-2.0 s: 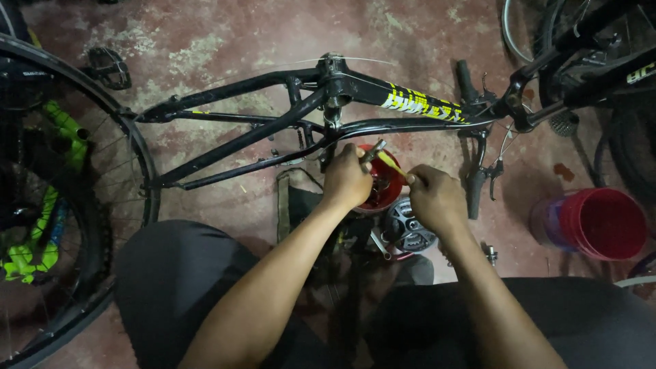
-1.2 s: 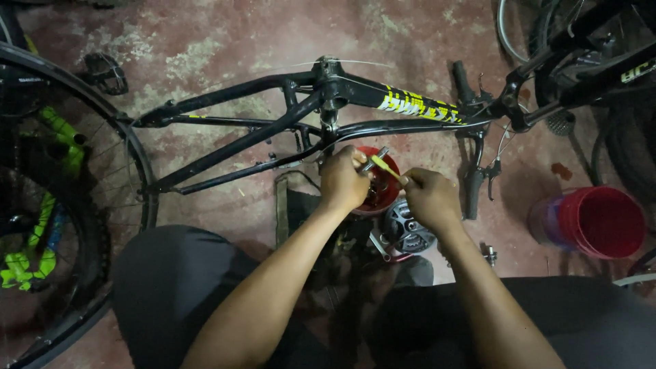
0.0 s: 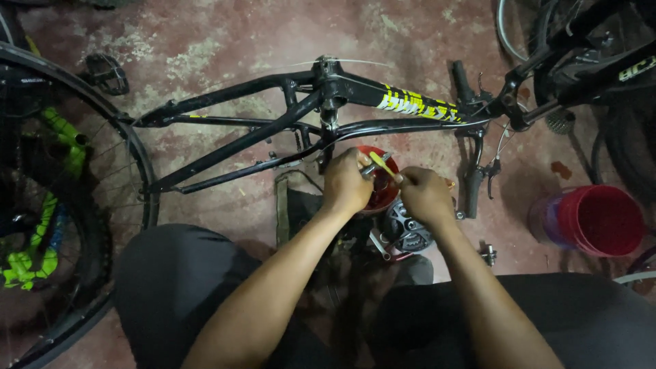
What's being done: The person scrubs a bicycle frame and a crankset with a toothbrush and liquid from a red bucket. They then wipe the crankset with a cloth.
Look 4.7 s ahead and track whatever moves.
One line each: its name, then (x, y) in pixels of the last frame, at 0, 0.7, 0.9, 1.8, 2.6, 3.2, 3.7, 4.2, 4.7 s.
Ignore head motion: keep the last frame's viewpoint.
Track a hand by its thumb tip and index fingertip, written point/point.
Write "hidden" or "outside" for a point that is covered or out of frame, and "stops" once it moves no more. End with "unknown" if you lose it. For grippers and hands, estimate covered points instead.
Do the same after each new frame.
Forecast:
yellow toothbrush: (390, 171) (398, 164) (403, 162) (396, 167) (390, 170) (389, 167) (391, 166) (387, 166) (385, 168)
metal axle spindle: (371, 167) (367, 159) (351, 158) (368, 161) (368, 163) (366, 167) (366, 162) (367, 171) (369, 166)
left hand: (370, 178)/(367, 169) (378, 173)/(365, 164) (372, 167)/(357, 163) (364, 164)/(362, 164) (369, 170)/(364, 159) (374, 175)/(370, 160) (372, 175)/(365, 156) (376, 179)/(370, 165) (372, 172)/(367, 166)
right hand: (397, 179)/(390, 182) (408, 178)/(397, 183) (409, 180)/(400, 182) (405, 166)/(400, 180) (397, 175)/(393, 188) (390, 172)/(390, 189) (395, 171)/(395, 184) stops

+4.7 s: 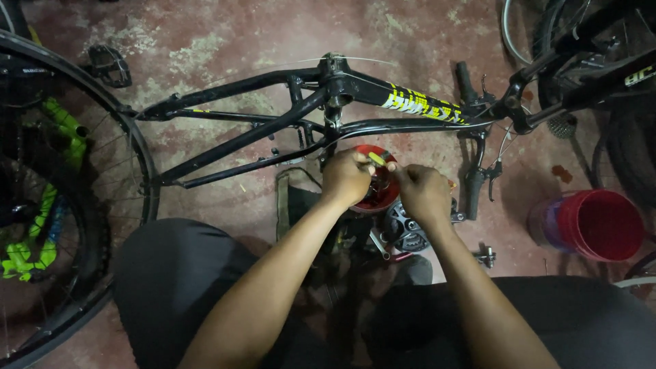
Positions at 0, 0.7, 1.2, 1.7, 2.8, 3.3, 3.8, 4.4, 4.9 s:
yellow toothbrush: (388, 166) (388, 163) (387, 166) (386, 169) hidden hidden hidden hidden (370, 202)
metal axle spindle: (372, 164) (368, 166) (364, 161) (365, 170) (354, 187) (356, 205) (352, 204) (350, 198) (353, 185)
small red bucket: (376, 183) (376, 183) (376, 183) (376, 183) (376, 183) (373, 195) (370, 196) (370, 191) (361, 173)
left hand: (375, 169)/(370, 163) (377, 170)/(373, 160) (372, 171)/(366, 158) (373, 178)/(370, 167) (354, 191)/(351, 186) (357, 209)/(354, 208) (355, 208)/(351, 208) (348, 199)/(348, 198) (352, 187)/(352, 182)
right hand: (400, 168)/(395, 186) (395, 172)/(392, 187) (393, 171)/(396, 192) (388, 172)/(393, 190) (368, 206)/(372, 205) (365, 219)/(364, 219) (363, 214)/(363, 221) (365, 206)/(363, 214) (383, 179)/(379, 175)

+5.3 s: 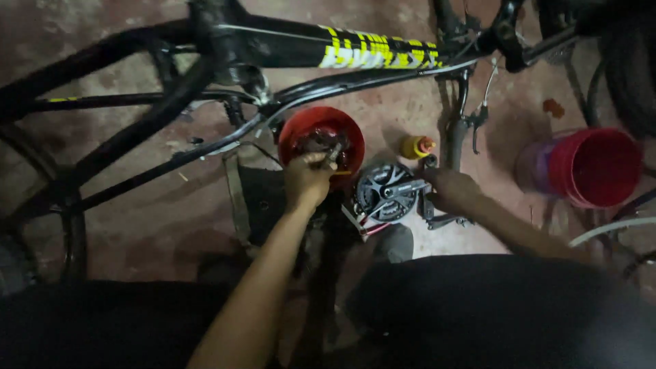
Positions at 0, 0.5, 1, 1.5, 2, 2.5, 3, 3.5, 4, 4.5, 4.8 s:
metal axle spindle: (330, 157) (341, 150) (346, 158) (338, 160) (332, 163) (335, 159) (301, 149) (302, 153) (305, 189) (318, 164) (318, 155)
crankset with chainrings: (387, 192) (392, 188) (419, 182) (424, 187) (462, 211) (452, 221) stops
small red bucket: (322, 147) (322, 147) (322, 147) (322, 147) (322, 147) (322, 147) (322, 147) (326, 148) (329, 178) (330, 167) (327, 171)
left hand: (334, 161)/(327, 155) (345, 159)/(338, 151) (351, 166)/(343, 158) (339, 168)/(336, 161) (338, 174)/(332, 166) (339, 166)/(336, 158) (310, 154)/(305, 150) (307, 162)/(303, 156) (298, 192)/(306, 199) (321, 171)/(315, 163) (323, 164)/(315, 154)
right hand: (429, 198)/(420, 180) (413, 188)/(403, 179) (438, 191)/(435, 180) (440, 200)/(441, 191) (465, 214)/(470, 212) (426, 153)/(431, 144) (343, 158)/(348, 155) (335, 169)/(335, 170) (329, 204)/(333, 207) (328, 192)/(329, 185) (360, 170)/(361, 163)

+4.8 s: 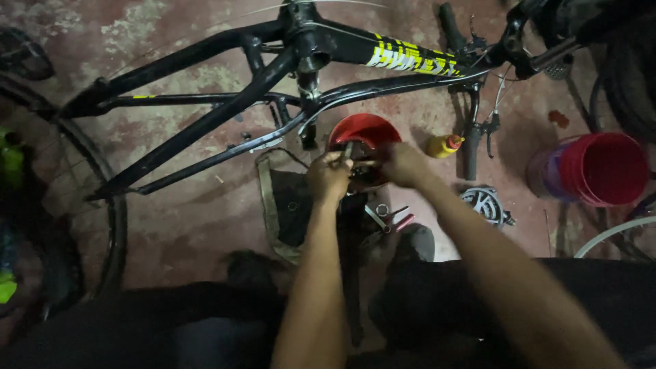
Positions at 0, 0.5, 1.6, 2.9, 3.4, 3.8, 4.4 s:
yellow toothbrush: (367, 163) (386, 164) (388, 162) (360, 175) (369, 182) (356, 191) (347, 192)
metal axle spindle: (345, 155) (357, 168) (358, 165) (353, 155) (365, 162) (351, 167) (343, 169)
metal-handled hammer: hidden hidden hidden hidden hidden (374, 259) (415, 193)
left hand: (351, 162)/(343, 154) (366, 172)/(355, 158) (365, 171)/(356, 158) (356, 154)/(352, 157) (370, 164)/(365, 168) (352, 170)/(350, 171) (348, 173)/(343, 181)
right hand: (384, 167)/(383, 163) (412, 168)/(402, 164) (406, 166)/(402, 169) (397, 199)/(387, 216) (367, 257)/(367, 249) (391, 215)/(395, 223) (399, 141)/(409, 151)

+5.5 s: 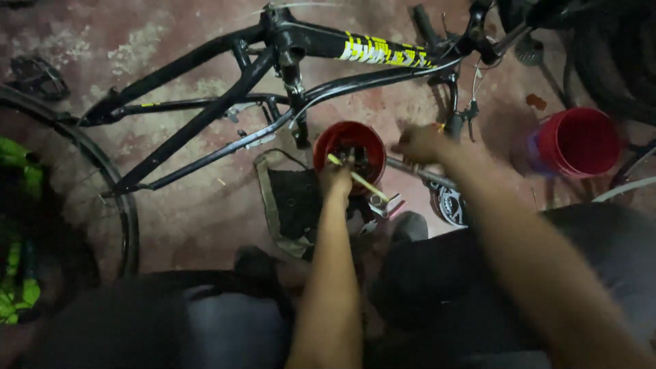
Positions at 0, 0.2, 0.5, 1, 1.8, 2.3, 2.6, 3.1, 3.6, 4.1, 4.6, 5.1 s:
yellow toothbrush: (359, 178) (359, 181) (366, 183) (370, 191) (396, 179) hidden hidden hidden hidden (431, 171) (426, 170) (424, 159)
metal axle spindle: (350, 160) (350, 160) (361, 160) (370, 169) (366, 175) (366, 173) (365, 176) (364, 175) (364, 182) (383, 173) (377, 161) (383, 158)
small red bucket: (350, 156) (355, 150) (375, 172) (381, 172) stops
left hand: (354, 157)/(351, 164) (354, 159)/(354, 166) (364, 162)/(361, 166) (375, 175)/(366, 175) (372, 173)/(367, 178) (365, 180)/(363, 175) (367, 187)/(364, 174) (367, 187)/(359, 170) (362, 182)/(357, 171) (388, 186)/(384, 167) (379, 173)/(372, 148) (388, 167)/(377, 138)
right hand: (392, 150)/(401, 154) (376, 162)/(389, 166) (408, 165)/(412, 163) (399, 162)/(418, 152) (404, 194)/(404, 193) (381, 198)/(385, 202) (387, 189)/(387, 199) (376, 187)/(374, 199) (380, 182)/(391, 183) (460, 187)/(450, 178) (448, 186)/(443, 176) (440, 167)/(435, 162)

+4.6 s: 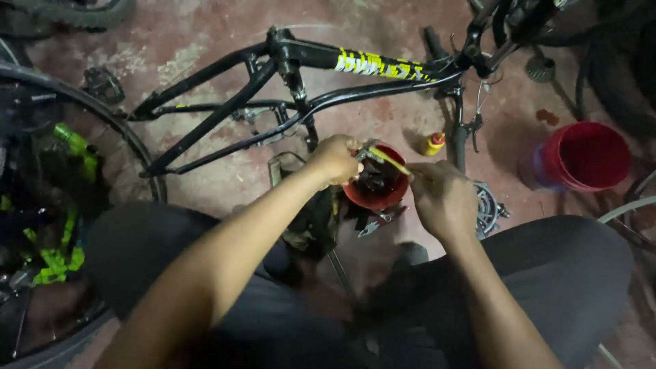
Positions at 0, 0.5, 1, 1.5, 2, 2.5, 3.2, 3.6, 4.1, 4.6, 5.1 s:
yellow toothbrush: (395, 163) (395, 155) (391, 157) (391, 156) (385, 156) (388, 153) (390, 151) (391, 150) (385, 151) stops
left hand: (360, 168)/(358, 148) (368, 164)/(362, 140) (373, 162)/(370, 150) (373, 157)/(370, 150) (370, 168)/(365, 152) (376, 161)/(367, 155) (373, 156)/(366, 147) (370, 159)/(365, 145) (367, 158)/(368, 149) (363, 161)/(366, 152) (371, 166)/(367, 158)
right hand: (412, 177)/(409, 169) (408, 161)/(405, 158) (398, 160)/(401, 159) (397, 159)/(399, 161) (393, 159)/(396, 158) (395, 157)/(398, 159) (397, 153)/(399, 155) (400, 154)/(401, 154) (392, 155)/(395, 154) stops

